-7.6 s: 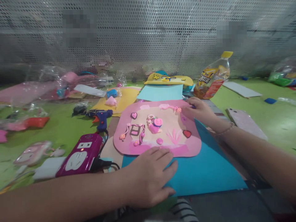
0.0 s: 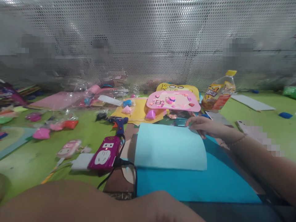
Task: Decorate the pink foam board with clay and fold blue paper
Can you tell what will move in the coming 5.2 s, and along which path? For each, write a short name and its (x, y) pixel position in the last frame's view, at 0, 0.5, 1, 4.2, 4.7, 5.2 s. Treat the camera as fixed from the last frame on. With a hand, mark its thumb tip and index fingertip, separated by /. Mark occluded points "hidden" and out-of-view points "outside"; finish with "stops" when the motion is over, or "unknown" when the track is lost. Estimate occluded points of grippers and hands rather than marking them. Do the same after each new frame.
light blue paper sheet: (170, 147) (173, 156) (171, 159) (169, 153) stops
right hand: (187, 129)/(185, 127) (185, 132)/(183, 131) (187, 137)/(184, 137) (185, 136)/(181, 137) stops

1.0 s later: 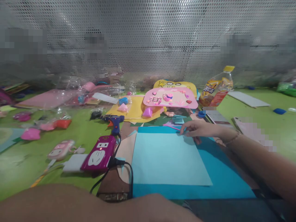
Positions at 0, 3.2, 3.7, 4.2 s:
light blue paper sheet: (167, 158) (165, 152) stops

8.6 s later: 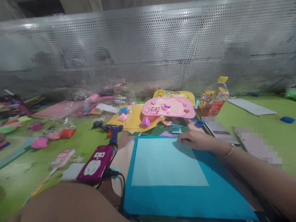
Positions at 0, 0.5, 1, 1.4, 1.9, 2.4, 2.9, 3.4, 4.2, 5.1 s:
thin pink stick: (170, 136) (170, 136) (170, 136) (170, 136) (179, 141) (189, 146) (199, 153) (189, 140) (172, 119) (172, 123)
right hand: (184, 141)/(182, 145) (185, 142)/(178, 142) (183, 129)/(181, 128) (179, 135)/(177, 131) (181, 137)/(181, 138) (183, 134)/(181, 136) (186, 135)/(182, 137) (181, 132)/(174, 133) (182, 124)/(180, 122) (178, 135)/(174, 133)

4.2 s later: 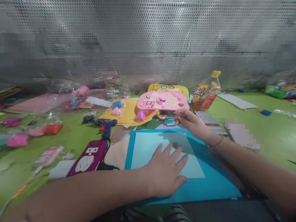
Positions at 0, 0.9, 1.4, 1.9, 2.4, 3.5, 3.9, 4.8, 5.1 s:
small folded blue paper: (170, 121) (170, 121) (169, 122) (169, 124) (169, 137) (170, 139) (169, 138) (168, 143) (169, 141)
thin pink stick: (168, 112) (168, 116) (168, 119) (169, 120) (170, 130) (170, 134) (170, 134) (173, 136) (173, 136)
left hand: (189, 179)/(189, 157) (193, 188)/(184, 184) (198, 198)/(176, 191) (193, 184)/(184, 153) (191, 182)/(183, 154) (191, 180)/(180, 152) (190, 181)/(180, 152) (190, 181)/(180, 156) (190, 182)/(180, 157)
right hand: (178, 117)/(175, 115) (173, 128)/(169, 126) (174, 125)/(170, 124) (176, 125)/(169, 124) (174, 131)/(167, 133) (173, 134)/(168, 138) (172, 136)/(169, 138) (175, 143)/(166, 138) (176, 137)/(167, 138)

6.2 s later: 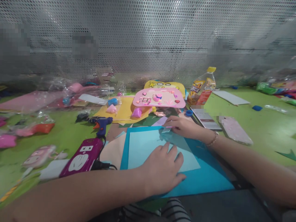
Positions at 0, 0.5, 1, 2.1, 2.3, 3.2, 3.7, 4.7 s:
decorated pink foam board: (159, 98) (159, 98) (159, 98) (159, 98) (159, 98) (145, 114) (150, 123) (151, 127)
light blue paper sheet: (158, 147) (163, 149) (166, 149) (171, 153) stops
small folded blue paper: (166, 129) (165, 124) (168, 122) (170, 128) (168, 131) (168, 131) hidden hidden
thin pink stick: (168, 127) (171, 120) (174, 117) (172, 121) (172, 115) (196, 128) (190, 135) (185, 110)
left hand: (187, 178)/(181, 155) (184, 177)/(191, 167) (186, 179)/(190, 164) (188, 178)/(184, 149) (188, 178)/(181, 150) (188, 177)/(180, 150) (185, 168)/(185, 144) (183, 169)/(181, 146)
right hand: (173, 127)/(163, 128) (171, 122)/(167, 122) (174, 118)/(168, 117) (173, 122)/(167, 123) (176, 118)/(168, 115) (184, 120)/(173, 119) (183, 136)/(173, 140) (174, 117)/(175, 106)

